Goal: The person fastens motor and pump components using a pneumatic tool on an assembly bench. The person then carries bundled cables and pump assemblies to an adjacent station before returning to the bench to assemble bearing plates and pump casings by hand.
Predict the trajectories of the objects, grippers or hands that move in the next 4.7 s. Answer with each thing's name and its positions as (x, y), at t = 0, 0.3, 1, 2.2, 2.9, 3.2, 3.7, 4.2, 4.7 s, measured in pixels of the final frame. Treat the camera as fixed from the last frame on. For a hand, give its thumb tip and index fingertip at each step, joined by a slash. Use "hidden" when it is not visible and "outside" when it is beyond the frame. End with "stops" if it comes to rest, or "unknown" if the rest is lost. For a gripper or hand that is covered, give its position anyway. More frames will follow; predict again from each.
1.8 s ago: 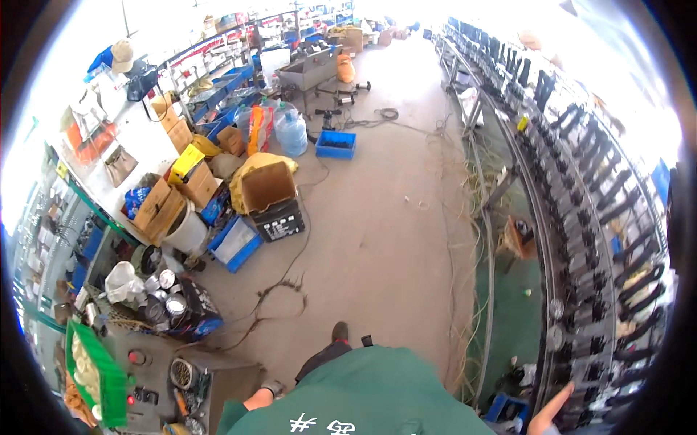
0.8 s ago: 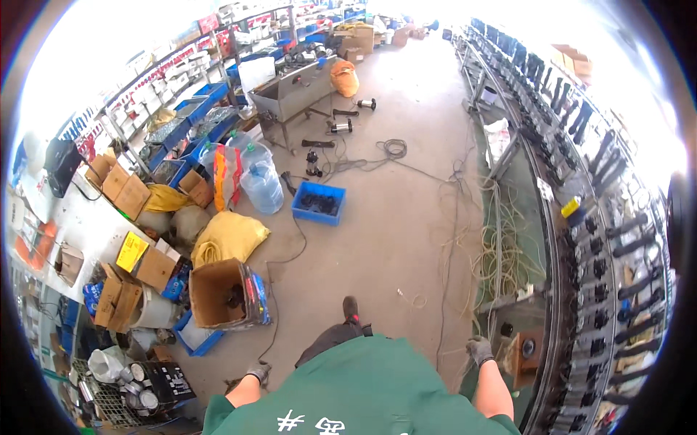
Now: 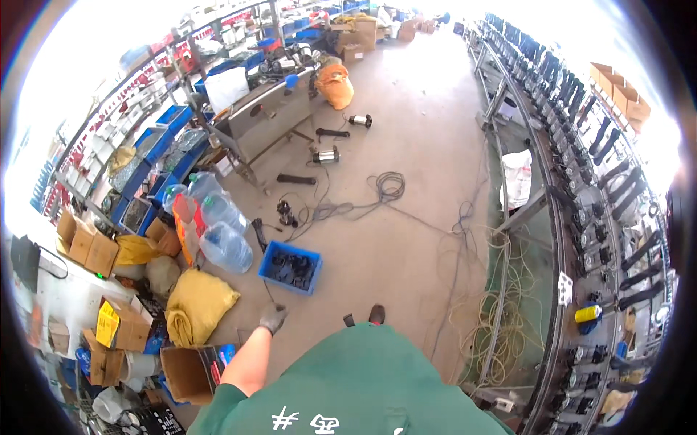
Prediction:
steel and black submersible pump: (325, 157) (325, 157) (325, 157) (324, 158) (328, 163) (336, 143) (336, 75) (419, 100) (403, 315)
bundled black power cable: (296, 179) (296, 179) (296, 179) (296, 179) (296, 179) (296, 179) (287, 176) (296, 177) (365, 156)
left hand: (287, 316)/(283, 313) (291, 329)/(286, 330) (298, 219)/(295, 220) (255, 100)/(248, 110) (253, 107)/(246, 112) (257, 104)/(249, 111) (317, 125)/(317, 129) (304, 133)/(302, 132) (388, 160)/(380, 159)
right hand: (437, 389)/(436, 389) (452, 292)/(451, 291) (422, 204)/(425, 208) (331, 164)/(332, 165) (335, 174)/(335, 176) (346, 156)/(345, 158) (358, 93)/(355, 94) (444, 132)/(440, 131) (393, 328)/(398, 332)

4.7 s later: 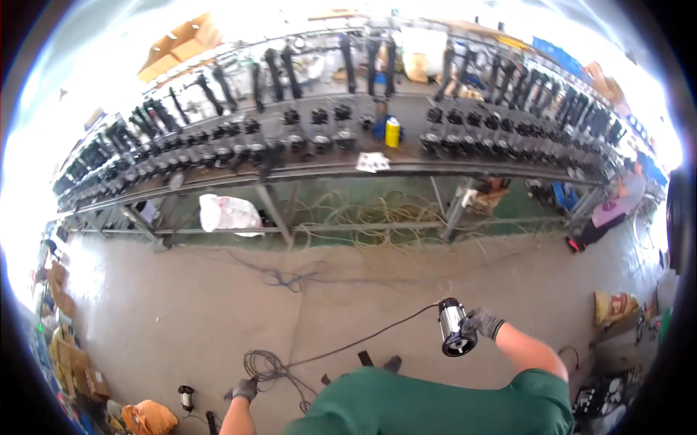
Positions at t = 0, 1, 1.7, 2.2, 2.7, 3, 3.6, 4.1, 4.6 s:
steel and black submersible pump: (455, 326) (493, 431) (584, 354) (617, 317) (637, 293) (643, 285) (648, 243) (639, 191) (630, 174)
bundled black power cable: (234, 394) (510, 303) (564, 288) (598, 267) (620, 251) (627, 243) (615, 223) (606, 225) (615, 234)
left hand: (256, 378)/(253, 386) (555, 270)/(549, 268) (607, 261)/(605, 266) (627, 240)/(626, 242) (640, 225)/(638, 228) (642, 218)/(641, 220) (626, 206)/(627, 208) (617, 212)/(618, 213) (623, 222)/(624, 224)
right hand: (464, 328)/(462, 322) outside (587, 370)/(586, 370) (623, 330)/(623, 330) (644, 300)/(644, 299) (652, 284)/(651, 283) (654, 238)/(653, 238) (639, 190)/(638, 191) (621, 172)/(620, 174)

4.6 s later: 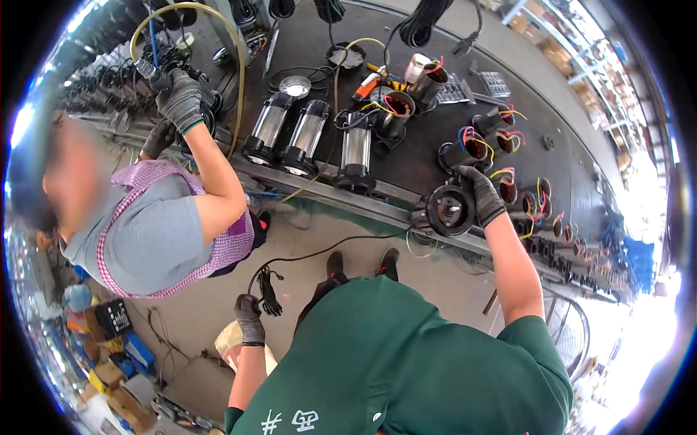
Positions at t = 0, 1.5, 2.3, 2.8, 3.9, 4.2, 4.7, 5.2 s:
steel and black submersible pump: (446, 210) (455, 220) (453, 182) (438, 189) (444, 192) (439, 193) (445, 193) (438, 193)
bundled black power cable: (268, 291) (440, 117) stops
left hand: (248, 295)/(253, 299) (389, 228)/(391, 222) (395, 195)/(395, 194) (429, 185)/(430, 168) (450, 189)/(453, 183) (444, 188)/(446, 183) (449, 195)/(451, 183) (447, 166)/(443, 161)
right hand: (462, 167)/(458, 172) (479, 186)/(476, 188) (480, 152)/(470, 153) (460, 155)/(452, 162) (459, 189)/(457, 185) (456, 190)/(450, 185) (459, 190)/(451, 186) (460, 189)/(448, 195)

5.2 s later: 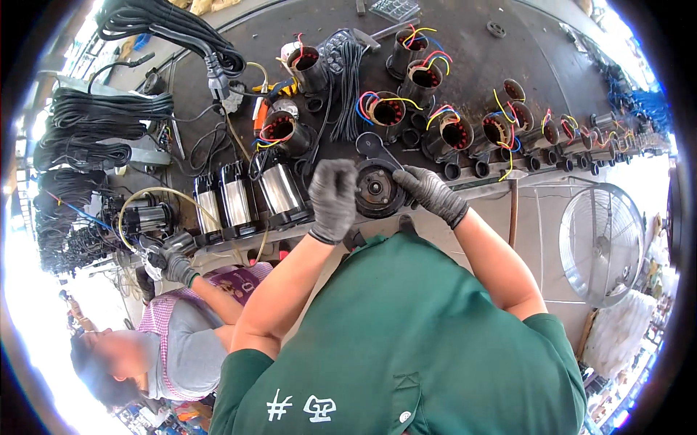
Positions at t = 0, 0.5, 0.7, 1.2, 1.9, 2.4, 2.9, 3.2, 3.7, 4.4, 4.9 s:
steel and black submersible pump: (376, 188) (390, 188) (387, 191) (386, 189) (374, 188) (381, 190) (376, 190) (373, 190) (374, 190) (377, 195) (377, 195)
orange pneumatic screwdriver: (259, 114) (259, 114) (259, 114) (259, 114) (259, 114) (259, 114) (259, 114) (259, 114) (259, 114) (263, 101) (238, 130)
left hand: (357, 169)/(350, 166) (379, 192)/(385, 171) (365, 192)/(372, 178) (372, 188)/(372, 181) (343, 189)/(332, 173) (372, 190)/(370, 175) (340, 178)/(338, 170) (344, 165)/(342, 156) (245, 124)/(243, 124) (257, 104)/(252, 113) (244, 137)/(250, 145)
right hand: (394, 174)/(394, 178) (400, 173)/(399, 174) (391, 175)/(388, 175) (393, 175)/(390, 177) (394, 171)/(393, 174) (398, 172)/(397, 174) (403, 174)/(406, 179) (406, 173)/(408, 178) (425, 169)/(418, 171) (483, 216)/(480, 208) (415, 149)/(399, 137)

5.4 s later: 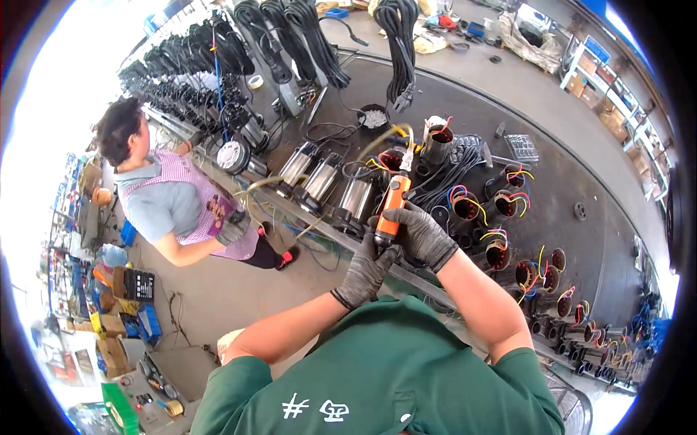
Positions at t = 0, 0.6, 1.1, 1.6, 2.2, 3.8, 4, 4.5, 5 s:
steel and black submersible pump: (412, 252) (412, 252) (412, 252) (412, 252) (412, 252) (426, 251) stops
orange pneumatic screwdriver: (393, 203) (410, 216) (466, 186) (452, 219) (465, 228) (443, 223) stops
left hand: (396, 247)/(389, 229) (402, 210)/(412, 198) (443, 207)/(436, 167) (224, 62)/(203, 32) (198, 63)/(151, 38) (420, 248)/(416, 226) stops
right hand: (388, 212)/(384, 204) (401, 235)/(402, 215) (441, 215)/(449, 197) (430, 215)/(437, 200) (454, 217)/(453, 219) (412, 236)/(414, 212) (413, 233)/(417, 210) stops

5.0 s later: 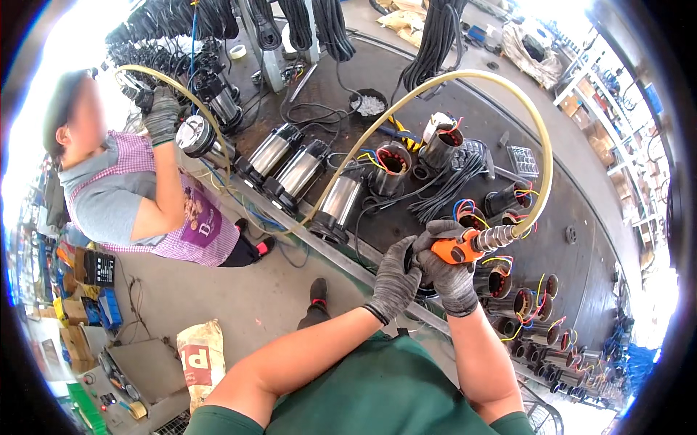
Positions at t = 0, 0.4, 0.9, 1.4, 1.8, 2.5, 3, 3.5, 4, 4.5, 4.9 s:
orange pneumatic screwdriver: (456, 249) (468, 251) (510, 250) (488, 279) (484, 279) (483, 282) (478, 283) (475, 289) (476, 290) (512, 267) (519, 258)
left hand: (414, 265)/(412, 238) (417, 267)/(413, 239) (410, 257)/(416, 262) (410, 292)/(409, 264) (409, 294)/(408, 265) (409, 294)/(409, 266) (413, 293)/(411, 264) (414, 293)/(412, 265) (412, 294)/(411, 264) (416, 281)/(417, 268) (406, 270)/(412, 262)
right hand: (419, 254)/(431, 227) (429, 256)/(442, 226) (494, 257)/(493, 222) (454, 277)/(466, 254) (448, 276)/(458, 256) (449, 281)/(456, 262) (438, 287)/(450, 264) (433, 291)/(448, 264) (432, 293)/(448, 267) (493, 276)/(496, 243) (503, 258)/(507, 226)

